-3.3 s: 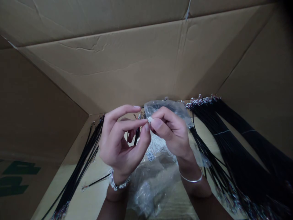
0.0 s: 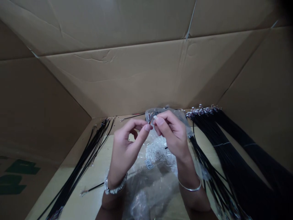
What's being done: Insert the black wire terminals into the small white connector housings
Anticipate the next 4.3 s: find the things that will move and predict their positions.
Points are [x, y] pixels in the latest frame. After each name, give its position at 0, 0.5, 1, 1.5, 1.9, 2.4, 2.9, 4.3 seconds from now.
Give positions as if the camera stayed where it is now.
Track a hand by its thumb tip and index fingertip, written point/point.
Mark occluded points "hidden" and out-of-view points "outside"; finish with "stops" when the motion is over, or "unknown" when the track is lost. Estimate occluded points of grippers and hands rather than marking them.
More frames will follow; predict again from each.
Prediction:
small white connector housing: [156, 118] [159, 121] [160, 121] [160, 120] [162, 116] [162, 116] [161, 116] hidden
black cable with wire terminals: [138, 138] [142, 145] [143, 144] [143, 144] [144, 145] [144, 144] [141, 140] [143, 141]
right hand: [156, 120]/[153, 126] [159, 125]/[156, 131] [158, 126]/[156, 134] [157, 122]/[157, 120] [156, 121]/[157, 120] [157, 120]/[158, 118] [158, 119]/[161, 119] [155, 120]/[158, 121]

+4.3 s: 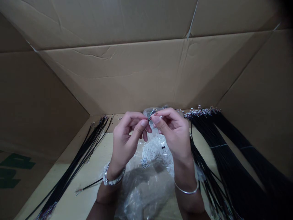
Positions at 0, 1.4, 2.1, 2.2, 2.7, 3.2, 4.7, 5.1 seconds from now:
black cable with wire terminals: [137, 139] [135, 144] [135, 145] [136, 145] [136, 145] [136, 143] stops
left hand: [146, 122]/[146, 121] [148, 123]/[147, 125] [150, 123]/[148, 125] [149, 123]/[148, 126] [150, 123]/[148, 126] [151, 123]/[149, 123] [151, 121]/[150, 125] [151, 122]/[151, 125]

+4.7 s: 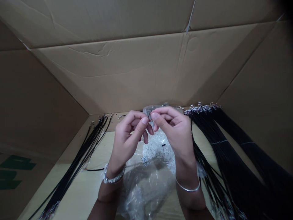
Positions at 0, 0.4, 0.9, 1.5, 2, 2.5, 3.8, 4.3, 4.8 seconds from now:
black cable with wire terminals: [136, 140] [136, 140] [137, 139] [137, 138] [136, 138] [134, 133] [132, 129] [132, 128] [129, 131]
left hand: [150, 119]/[149, 123] [150, 120]/[150, 123] [148, 118]/[147, 122] [148, 118]/[145, 115] [150, 119]/[149, 119] [149, 117]/[146, 117] [150, 118]/[148, 115] [147, 117]/[147, 118] [142, 119]/[143, 124]

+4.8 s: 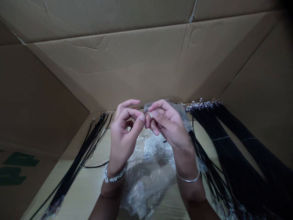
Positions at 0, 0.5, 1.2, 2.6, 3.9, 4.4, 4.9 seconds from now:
small white connector housing: [151, 114] [148, 114] [147, 113] [144, 115] stops
left hand: [144, 115]/[145, 121] [141, 114]/[142, 121] [140, 113]/[141, 118] [137, 114]/[141, 120] [136, 113]/[140, 119] stops
right hand: [151, 110]/[151, 112] [148, 111]/[149, 111] [149, 109]/[148, 110] [145, 113]/[145, 113] stops

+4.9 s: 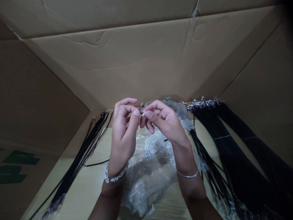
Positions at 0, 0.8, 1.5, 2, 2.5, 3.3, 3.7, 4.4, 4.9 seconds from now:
left hand: [137, 111]/[140, 117] [137, 112]/[139, 118] [137, 113]/[139, 118] [142, 114]/[142, 115] [143, 117]/[143, 114] [141, 115]/[140, 116] [141, 114]/[140, 115] [140, 113]/[140, 114] [139, 112]/[141, 114]
right hand: [145, 113]/[147, 114] [144, 113]/[145, 117] [142, 114]/[145, 116] [145, 113]/[147, 114] [146, 112]/[148, 114] [144, 114]/[145, 115] [144, 114]/[144, 113] [142, 117]/[143, 110] [142, 115]/[143, 108]

